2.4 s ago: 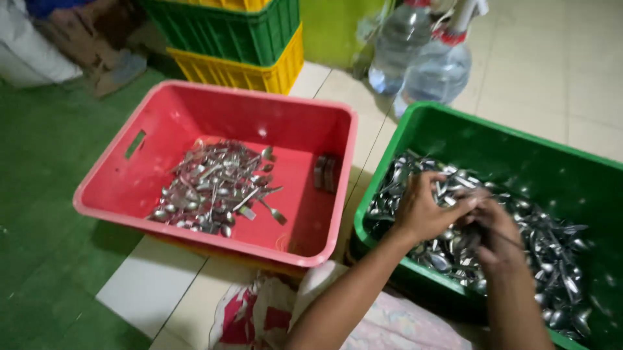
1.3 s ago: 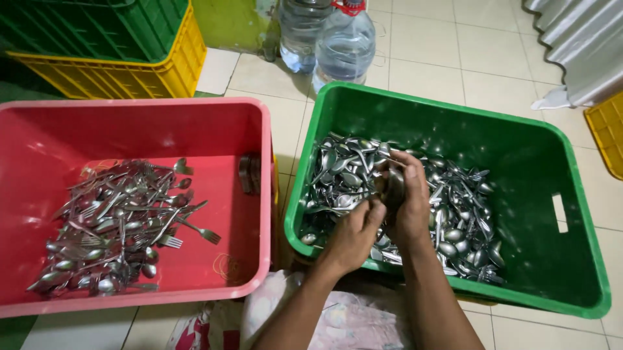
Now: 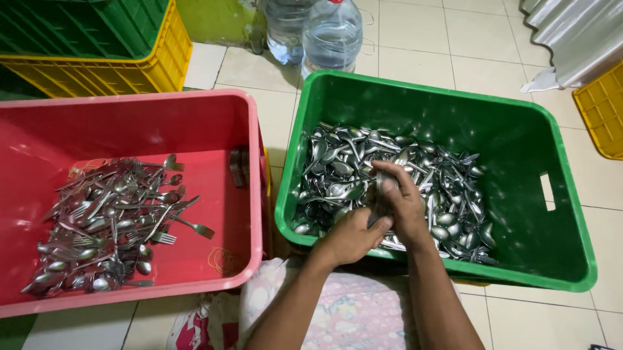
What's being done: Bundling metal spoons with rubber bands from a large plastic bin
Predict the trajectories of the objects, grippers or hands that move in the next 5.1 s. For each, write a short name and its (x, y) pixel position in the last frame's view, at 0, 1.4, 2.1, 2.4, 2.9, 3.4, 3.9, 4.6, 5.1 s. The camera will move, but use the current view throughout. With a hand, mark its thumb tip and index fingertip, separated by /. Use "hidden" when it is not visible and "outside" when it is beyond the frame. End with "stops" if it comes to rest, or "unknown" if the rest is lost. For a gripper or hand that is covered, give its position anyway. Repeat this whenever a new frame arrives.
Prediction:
stack of metal spoons: (382, 199) (381, 177) (355, 164) (378, 174) (381, 160) (415, 135) (370, 141) (327, 167) (346, 177)
yellow rubber band: hidden hidden hidden hidden hidden (176, 144) (243, 151) (346, 161) (358, 171)
left hand: (385, 220)/(373, 246) (340, 187)/(328, 215) (217, 193)/(214, 196) (219, 219)/(219, 222) (199, 223)/(203, 229) (191, 152)/(198, 164) (371, 151)/(373, 150) (336, 159)/(341, 167) (359, 193)/(356, 201)
right hand: (383, 183)/(373, 163) (380, 174)/(377, 164) (366, 168)/(366, 171) (387, 175)/(380, 174) (396, 166)/(387, 165) (429, 145)/(417, 145) (374, 159)/(379, 145) (362, 173)/(361, 149) (358, 192)/(351, 180)

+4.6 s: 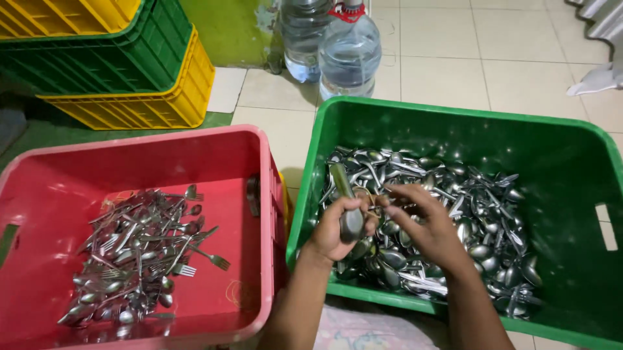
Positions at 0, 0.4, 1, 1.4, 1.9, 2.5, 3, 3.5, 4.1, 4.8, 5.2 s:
stack of metal spoons: (347, 204) (367, 219) (360, 220) (378, 218) (392, 226) (369, 220) (386, 253) (357, 216) (413, 267) (374, 223) (411, 234)
yellow rubber band: (368, 197) (381, 210) (401, 229) (407, 231) (406, 214) (403, 246) (402, 312) (375, 226) (411, 241) (390, 240) (436, 219)
left hand: (357, 195)/(362, 204) (383, 238)/(380, 245) (380, 245)/(378, 250) (394, 246)/(383, 253) (400, 265)/(386, 259) (382, 238)/(371, 259) (391, 249)/(381, 282) (359, 207)/(374, 230) (426, 289)/(401, 276) (368, 216)/(394, 225) (413, 248)/(403, 248)
right hand: (386, 211)/(385, 184) (382, 232)/(374, 216) (427, 231)/(425, 237) (435, 237)/(424, 241) (397, 243)/(395, 203) (433, 252)/(416, 262) outside (525, 308)/(521, 280) (401, 236)/(400, 243) (467, 287)/(472, 286) (423, 243)/(419, 195)

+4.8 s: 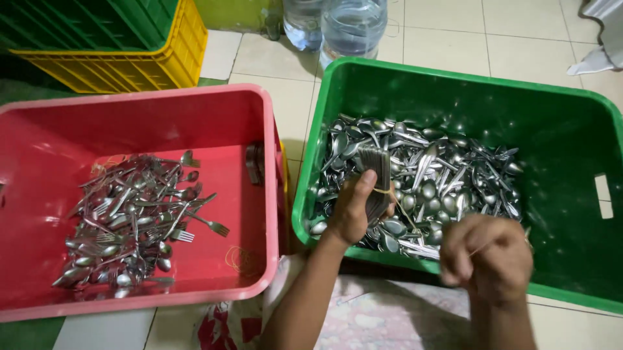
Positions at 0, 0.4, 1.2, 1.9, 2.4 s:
stack of metal spoons: (376, 185) (411, 197) (374, 188) (409, 197) (410, 206)
yellow rubber band: (393, 197) (439, 180) (377, 201) (421, 181) hidden
left hand: (370, 176)/(395, 188) (414, 209)/(402, 212) (370, 179)/(390, 202) (418, 212)/(406, 205) (414, 222)/(405, 213)
right hand: (467, 241)/(474, 239) (424, 203)/(422, 158) (414, 250)/(403, 256) (423, 194)/(419, 182) (433, 215)/(432, 211)

